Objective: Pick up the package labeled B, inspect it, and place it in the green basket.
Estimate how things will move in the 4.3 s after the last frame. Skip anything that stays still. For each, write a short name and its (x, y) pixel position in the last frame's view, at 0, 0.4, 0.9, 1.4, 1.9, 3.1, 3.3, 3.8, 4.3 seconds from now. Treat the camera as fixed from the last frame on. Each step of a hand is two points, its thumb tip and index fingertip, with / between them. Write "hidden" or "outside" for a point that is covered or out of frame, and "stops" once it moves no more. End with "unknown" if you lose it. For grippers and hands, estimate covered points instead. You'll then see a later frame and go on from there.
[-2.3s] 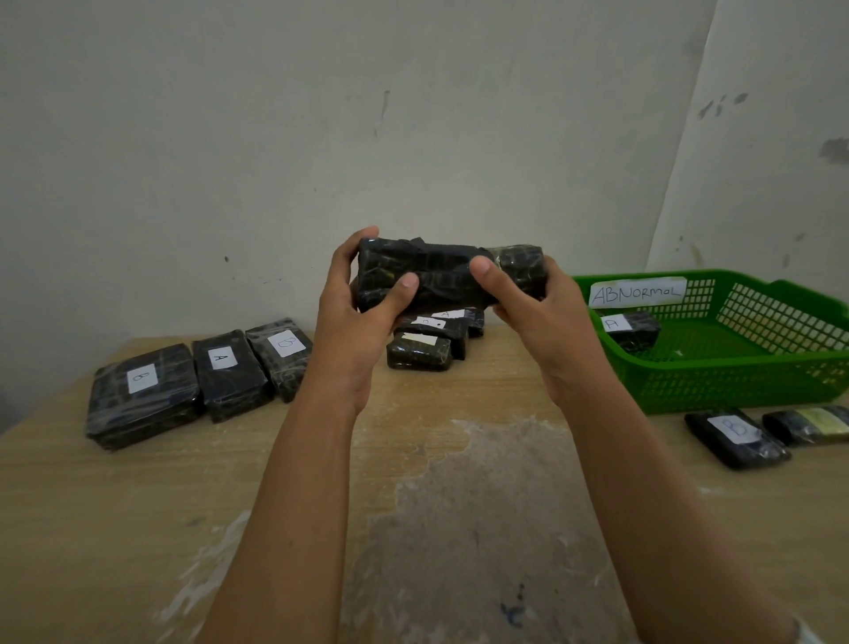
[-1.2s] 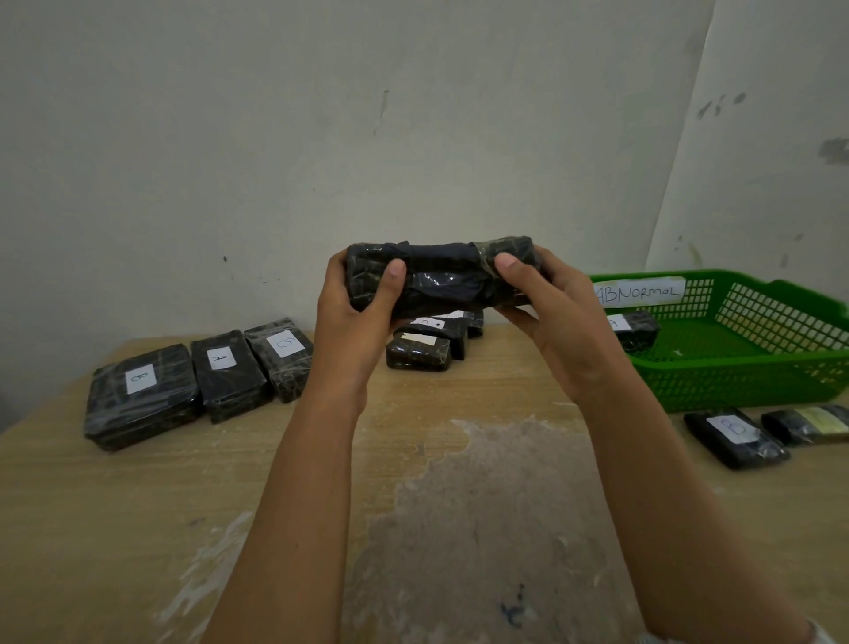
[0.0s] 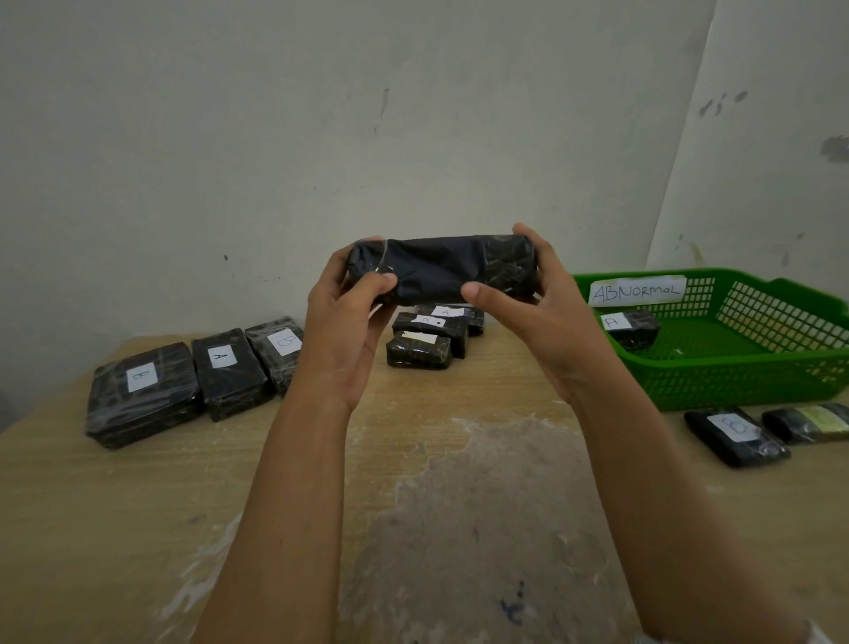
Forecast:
long crumpled black package labeled B: (442, 268) (447, 273) (456, 277) (439, 276) (458, 266) (461, 278) (460, 278) (423, 286) (456, 307)
left hand: (390, 280)/(388, 251) (430, 269)/(399, 253) (420, 262)/(404, 253) (392, 259)/(391, 256) (366, 242)/(396, 245) (448, 273)/(440, 252) (443, 275)/(437, 254) (402, 259)/(395, 257) (455, 314)/(440, 259)
right hand: (467, 292)/(514, 224) (456, 284)/(517, 226) (475, 264)/(524, 234) (485, 282)/(508, 236) (521, 267)/(510, 259) (483, 273)/(465, 255) (482, 277)/(464, 257) (446, 341)/(444, 293) (464, 292)/(472, 259)

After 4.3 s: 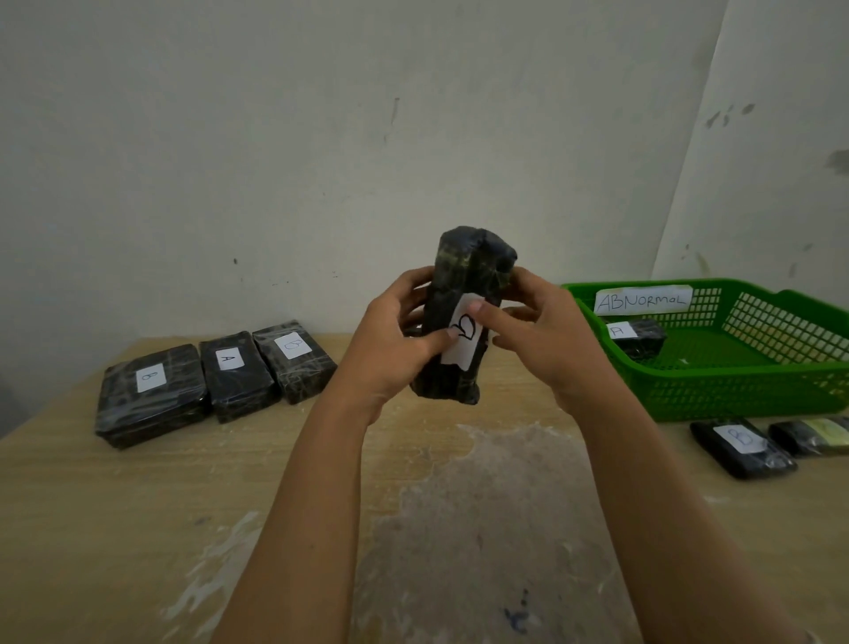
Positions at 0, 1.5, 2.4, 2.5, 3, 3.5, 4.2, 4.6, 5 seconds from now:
long crumpled black package labeled B: (463, 313) (475, 283) (465, 285) (472, 286) (626, 292) (668, 344) (670, 352) stops
left hand: (462, 321)/(448, 266) (463, 271)/(461, 270) (398, 284)/(383, 279) (406, 284)/(390, 280) (535, 335)/(530, 331) (543, 403)/(532, 389) (522, 392)/(519, 380) (410, 374)/(420, 329) (426, 363)/(432, 336)
right hand: (471, 299)/(479, 266) (488, 267)/(495, 261) (483, 297)/(539, 204) (474, 332)/(505, 223) (649, 319)/(643, 272) (689, 360)/(663, 324) (612, 307)/(594, 288) (452, 408)/(454, 391) (462, 352)/(469, 352)

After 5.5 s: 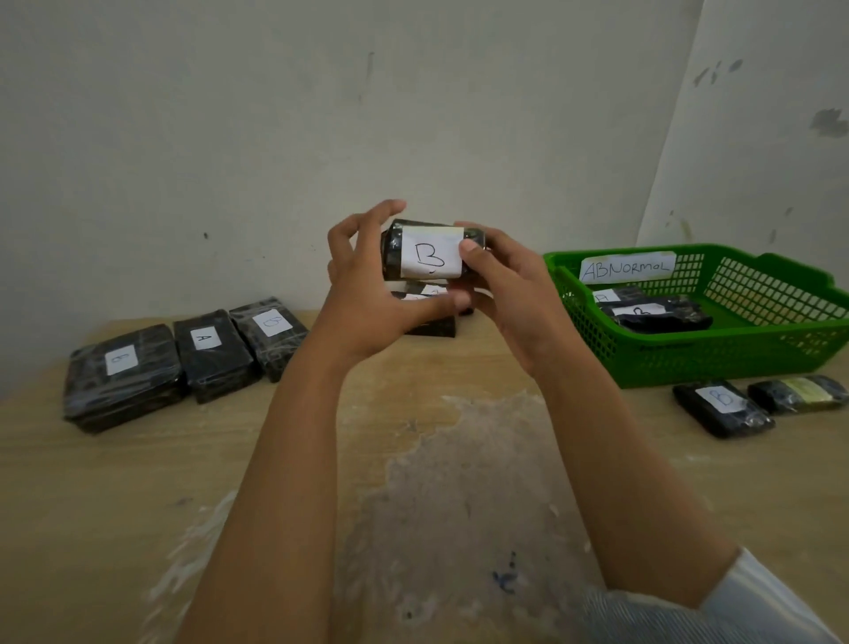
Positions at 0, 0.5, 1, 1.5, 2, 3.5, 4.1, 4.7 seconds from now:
left hand: (465, 296)/(411, 209) (415, 247)/(405, 220) (415, 237)/(409, 219) (430, 259)/(424, 222) (441, 242)/(430, 228) (433, 253)/(424, 233) (420, 246)/(419, 235) (422, 243)/(427, 236)
right hand: (466, 248)/(454, 233) (439, 252)/(448, 213) (467, 225)/(451, 224) (454, 251)/(452, 237) (461, 236)/(456, 238) (457, 251)/(455, 242) (462, 260)/(456, 243) (477, 254)/(465, 239)

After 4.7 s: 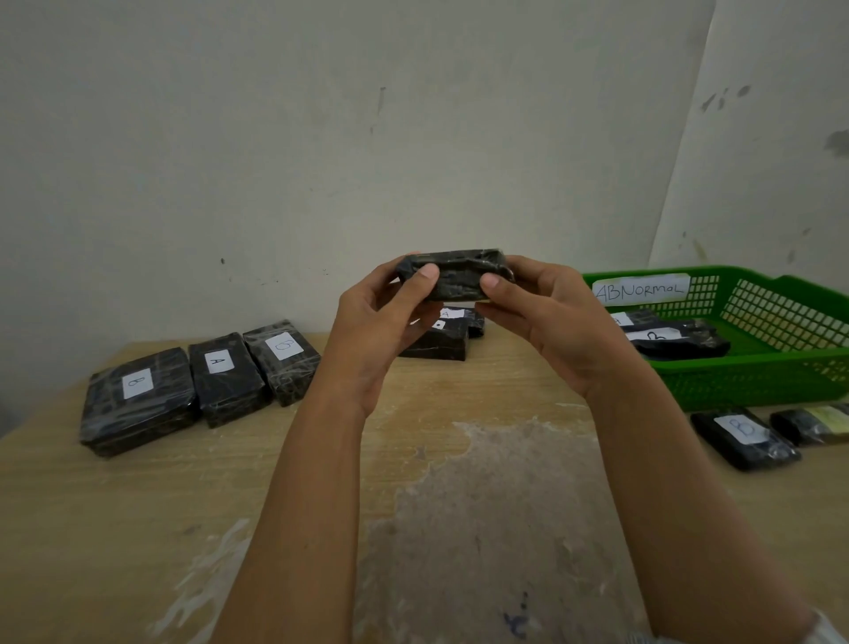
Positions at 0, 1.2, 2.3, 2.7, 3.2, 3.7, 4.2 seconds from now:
small black package labeled B: (455, 275) (456, 287) (456, 288) (448, 277) (456, 283) (452, 282) (429, 288)
left hand: (429, 272)/(434, 264) (445, 281)/(440, 265) (429, 286)/(433, 255) (429, 301)/(423, 259) (459, 290)/(439, 265) (432, 269)/(440, 270) (443, 271)/(426, 263)
right hand: (484, 283)/(473, 267) (468, 287)/(468, 260) (493, 298)/(472, 251) (475, 305)/(466, 260) (471, 282)/(474, 268) (482, 270)/(470, 269) (473, 265)/(459, 250)

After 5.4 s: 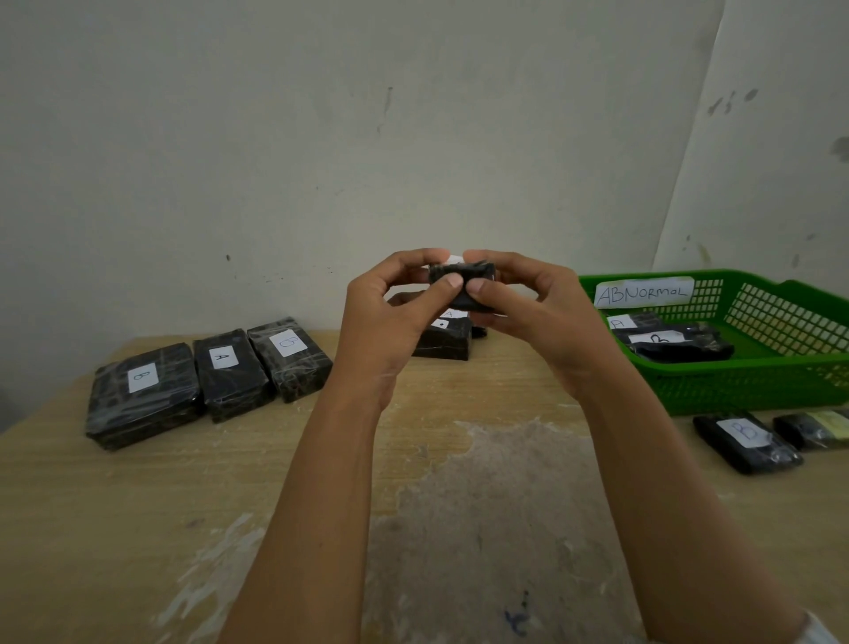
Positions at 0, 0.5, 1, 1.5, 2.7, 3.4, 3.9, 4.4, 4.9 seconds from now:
small black package labeled B: (462, 284) (447, 277) (449, 268) (454, 274) (463, 284) (634, 302) (695, 285) (671, 322) (679, 318)
left hand: (450, 282)/(448, 261) (426, 269)/(430, 256) (435, 293)/(441, 254) (448, 280)/(448, 262) (438, 281)/(431, 274) (544, 374)/(536, 373) (575, 367)/(567, 364) stops
right hand: (474, 283)/(463, 261) (468, 326)/(466, 254) (473, 264)/(460, 247) (475, 273)/(472, 263) (457, 313)/(481, 226) (633, 328)/(631, 288) (701, 301)/(696, 268) (690, 321)/(664, 308) (638, 280)/(628, 271)

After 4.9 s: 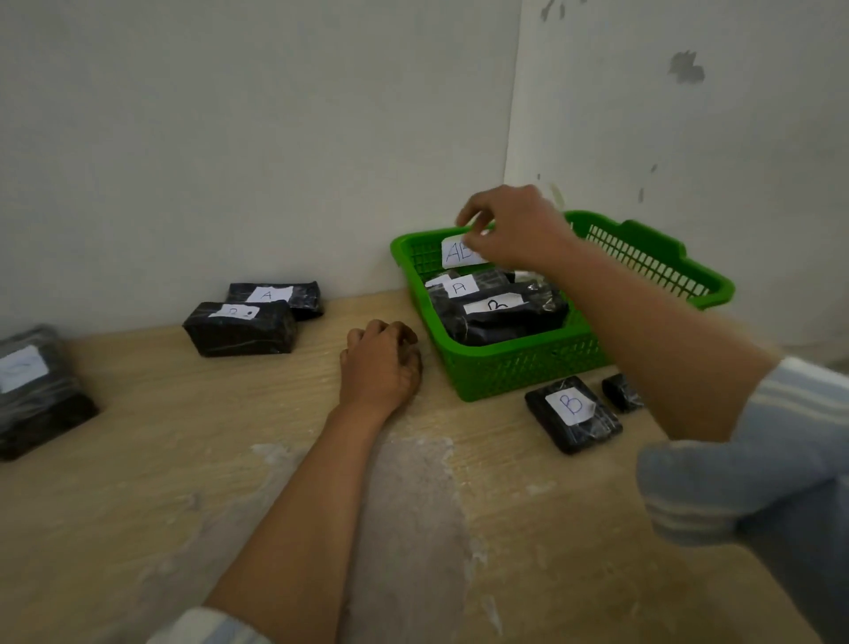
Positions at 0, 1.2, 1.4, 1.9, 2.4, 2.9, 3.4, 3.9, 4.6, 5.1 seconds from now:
black package labeled B with two dots: (240, 328) (111, 283) (95, 243) (111, 246) (102, 248) (121, 234) (126, 234) (112, 233) (116, 225) (134, 242)
left hand: (415, 349)/(411, 337) outside/(19, 277) outside outside/(5, 213) (10, 240)/outside outside outside/(16, 210) outside/(19, 216) outside (9, 246)/outside
right hand: (468, 236)/(458, 225) (174, 316)/(118, 247) (107, 303)/(120, 168) (80, 242)/(134, 165) (26, 243)/(117, 160) (107, 204)/(144, 210) (70, 254)/(138, 198) (162, 240)/(139, 202) (69, 302)/(162, 135) (54, 264)/(174, 165)

